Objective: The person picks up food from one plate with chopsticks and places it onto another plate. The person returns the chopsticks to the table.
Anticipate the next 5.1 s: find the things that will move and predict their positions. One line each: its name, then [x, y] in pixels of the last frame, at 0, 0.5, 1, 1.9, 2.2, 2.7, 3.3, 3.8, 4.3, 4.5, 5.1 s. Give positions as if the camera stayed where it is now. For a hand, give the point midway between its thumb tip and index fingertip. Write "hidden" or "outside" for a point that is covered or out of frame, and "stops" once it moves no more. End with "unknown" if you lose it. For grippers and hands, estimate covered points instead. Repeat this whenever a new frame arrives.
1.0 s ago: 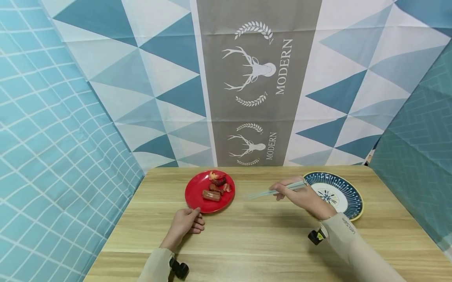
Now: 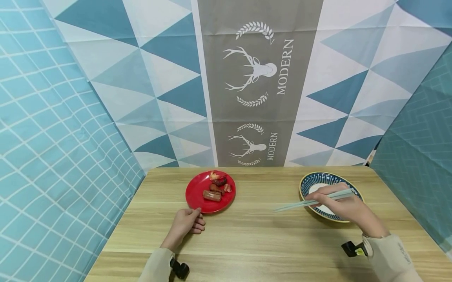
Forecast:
pair of pale green chopsticks: [308, 199] [325, 201] [322, 201] [316, 207] [312, 209] [304, 214] [302, 212] [301, 212] [298, 218] [298, 220] [296, 222]

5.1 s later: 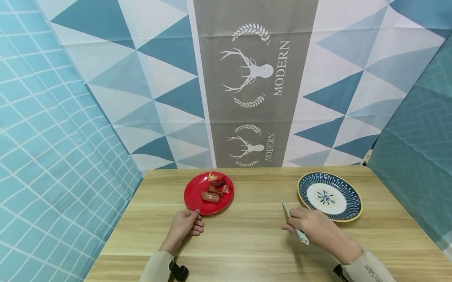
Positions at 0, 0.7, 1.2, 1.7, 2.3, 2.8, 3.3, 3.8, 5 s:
pair of pale green chopsticks: [294, 222] [291, 228] [286, 230] [283, 230] [278, 233] [279, 234] [279, 236] [279, 239] [277, 240]
right hand: [283, 230] [280, 238] [277, 242] [278, 240] [275, 245] [276, 247] [277, 247] [276, 249] [277, 253]

